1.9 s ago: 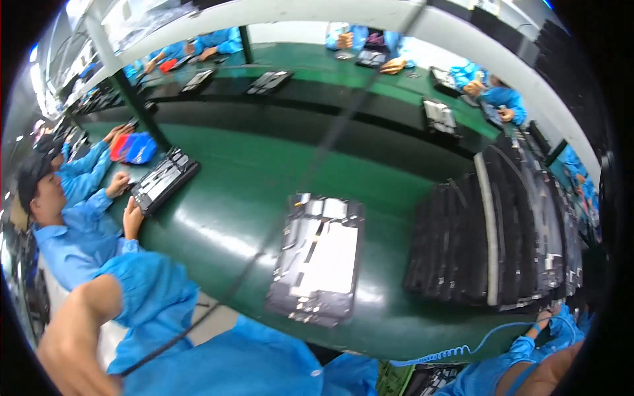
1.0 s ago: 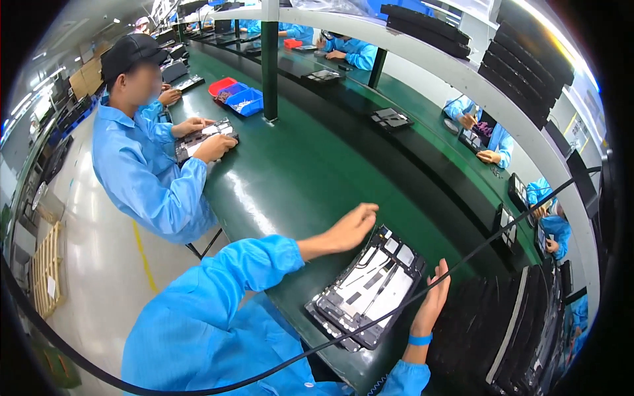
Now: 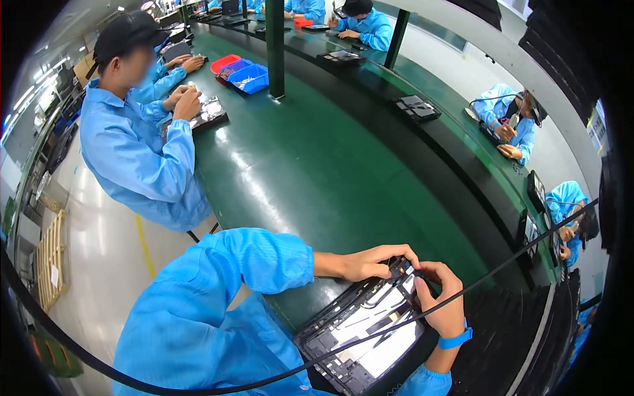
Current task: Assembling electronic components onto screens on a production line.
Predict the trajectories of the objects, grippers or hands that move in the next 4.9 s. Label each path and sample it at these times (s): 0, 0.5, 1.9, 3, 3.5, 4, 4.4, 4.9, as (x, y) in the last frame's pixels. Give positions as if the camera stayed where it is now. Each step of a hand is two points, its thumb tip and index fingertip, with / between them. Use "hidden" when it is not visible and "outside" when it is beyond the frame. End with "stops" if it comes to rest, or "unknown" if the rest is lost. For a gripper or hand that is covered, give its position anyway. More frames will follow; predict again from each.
left hand: (385, 278)/(415, 267) (381, 287)/(415, 268) (379, 284)/(417, 260) (366, 289)/(368, 268) (362, 293)/(371, 276) (364, 297)/(364, 283) (367, 287)/(378, 278) (365, 296)/(376, 282)
right hand: (418, 282)/(420, 267) (415, 281)/(421, 285) (407, 299)/(416, 299) (392, 292)/(399, 293) (398, 289)/(405, 292) (402, 297)/(408, 301) (399, 305)/(407, 307) (398, 303)/(406, 304)

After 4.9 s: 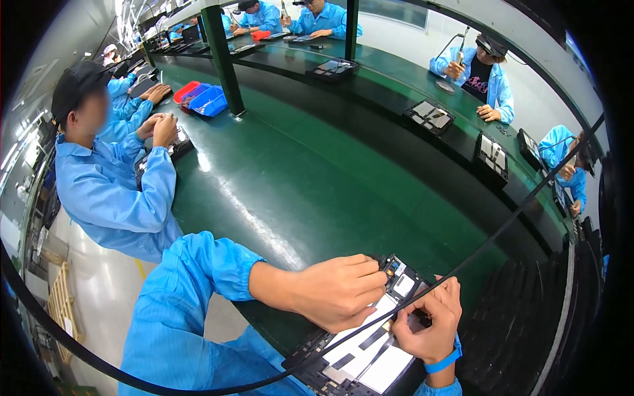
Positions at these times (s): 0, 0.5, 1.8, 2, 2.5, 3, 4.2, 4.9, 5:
black-framed tablet screen assembly with silver back: (363, 337) (353, 336) (320, 313) (319, 312) (316, 311) stops
left hand: (365, 310)/(375, 295) (361, 303)/(364, 291) (324, 345)/(360, 324) (318, 347)/(355, 324) (335, 348)/(348, 319) (330, 342)/(345, 317) (317, 325)/(331, 305) (328, 340)/(336, 307) (327, 340)/(337, 307)
right hand: (404, 312)/(413, 313) (414, 309)/(420, 316) (383, 313)/(390, 321) (381, 312)/(389, 320) (386, 299)/(390, 298) (382, 291)/(388, 286) (366, 267)/(370, 261) (379, 285)/(377, 263) (371, 299)/(380, 261)

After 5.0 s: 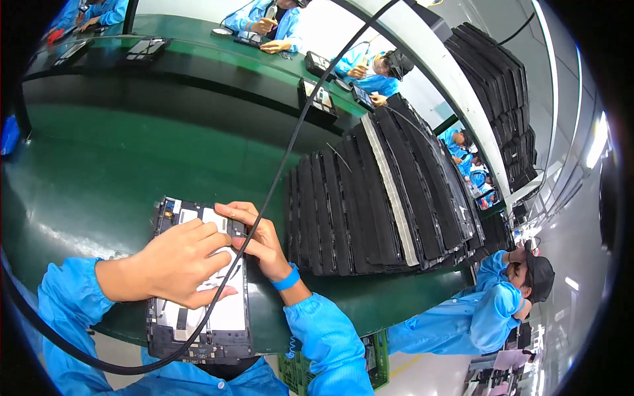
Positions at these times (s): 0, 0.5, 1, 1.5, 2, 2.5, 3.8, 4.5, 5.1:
black-framed tablet screen assembly with silver back: (200, 281) (202, 280) (204, 284) (201, 286) (199, 283) (198, 282) (191, 297) (183, 295) (163, 295)
left hand: (229, 292)/(213, 262) (224, 291)/(212, 260) (240, 287)/(225, 259) (233, 286)/(211, 265) (233, 287)/(213, 264) (231, 287)/(213, 264) (155, 255)/(161, 251) (144, 271)/(152, 265) (133, 315)/(142, 298)
right hand: (232, 240)/(218, 208) (231, 249)/(221, 197) (244, 236)/(234, 209) (236, 222)/(230, 211) (232, 220)/(226, 209) (246, 242)/(228, 206) (203, 256)/(187, 244) (170, 268)/(166, 258) (175, 261)/(169, 252)

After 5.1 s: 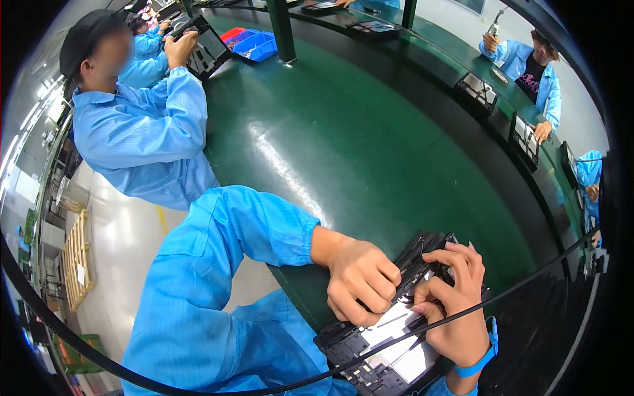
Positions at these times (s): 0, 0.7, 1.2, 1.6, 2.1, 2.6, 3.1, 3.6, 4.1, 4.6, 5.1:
black-framed tablet screen assembly with silver back: (394, 325) (393, 312) (396, 308) (396, 310) (400, 313) (399, 313) (402, 314) (401, 312) (400, 310) (399, 305) (396, 298)
left hand: (359, 321)/(374, 312) (358, 311)/(373, 299) (372, 293)/(382, 285) (371, 293)/(383, 285) (371, 293)/(383, 283) (375, 290)/(386, 279) (383, 289)/(394, 274) (392, 283)/(401, 265) (401, 276)/(409, 261) (401, 269)/(413, 255) (394, 260)/(410, 249)
right hand: (420, 306)/(426, 303) (424, 279)/(430, 274) (423, 274)/(428, 269) (421, 274)/(427, 270) (420, 268)/(429, 265) (420, 265)/(431, 262) (422, 260)/(433, 247) (425, 254)/(434, 243) (428, 254)/(438, 243) (428, 251)/(438, 240) (425, 248)/(434, 240)

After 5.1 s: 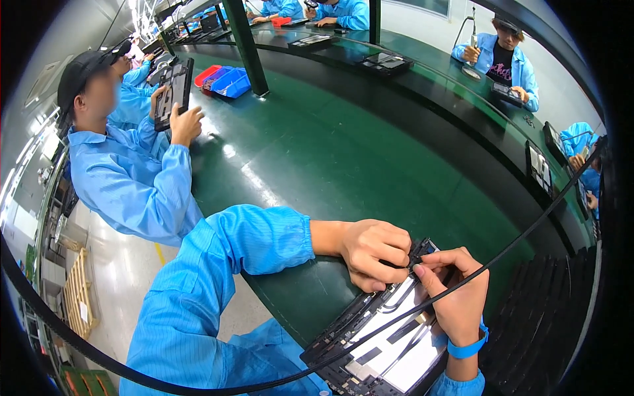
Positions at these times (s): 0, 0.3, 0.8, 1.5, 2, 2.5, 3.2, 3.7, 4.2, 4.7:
black-framed tablet screen assembly with silver back: (386, 327) (370, 308) (347, 318) (331, 322) (306, 309) (431, 212) (398, 161) (355, 132) stops
black-framed tablet screen assembly with silver back: hidden hidden hidden hidden hidden (361, 315) (364, 319) (363, 334) (359, 339) (355, 342)
left hand: (383, 287)/(401, 273) (379, 275)/(399, 265) (381, 279)/(396, 266) (292, 386)/(321, 387) (320, 351)/(364, 351) (397, 193)/(408, 178) (401, 190)/(410, 176) (378, 274)/(419, 249) (372, 282)/(420, 252) (365, 281)/(414, 253)
right hand: (418, 271)/(426, 261) (418, 267)/(424, 253) (412, 264)/(419, 248) (432, 267)/(442, 261) (473, 239)/(475, 244) (522, 197)/(517, 192) (404, 275)/(414, 256) (399, 300)/(411, 286) (404, 293)/(412, 288) (401, 288)/(408, 287)

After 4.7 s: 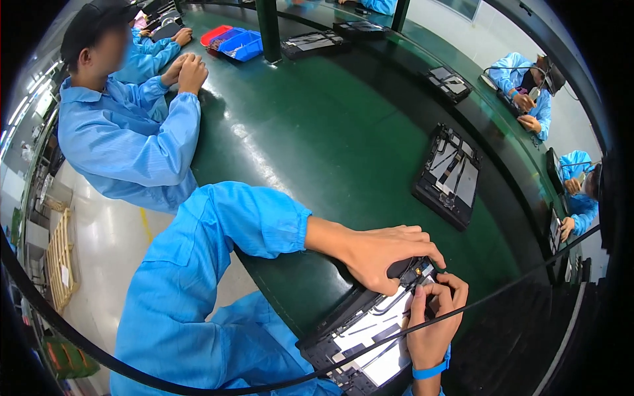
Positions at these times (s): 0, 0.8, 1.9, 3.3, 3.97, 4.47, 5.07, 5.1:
black-framed tablet screen assembly with silver back: (371, 335) (361, 326) (366, 327) (367, 326) (367, 325) (365, 322) stops
left hand: (390, 285)/(436, 265) (378, 281)/(435, 254) (384, 281)/(419, 266) (381, 293)/(392, 288) (381, 290)/(395, 286) (383, 293)/(399, 284) (375, 291)/(387, 287) (375, 291)/(387, 286)
right hand: (419, 293)/(425, 293) (405, 290)/(413, 291) (400, 299)/(408, 297) (416, 293)/(424, 284) (412, 289)/(427, 270) (412, 285)/(428, 266) (403, 300)/(417, 279) (403, 301)/(417, 279)

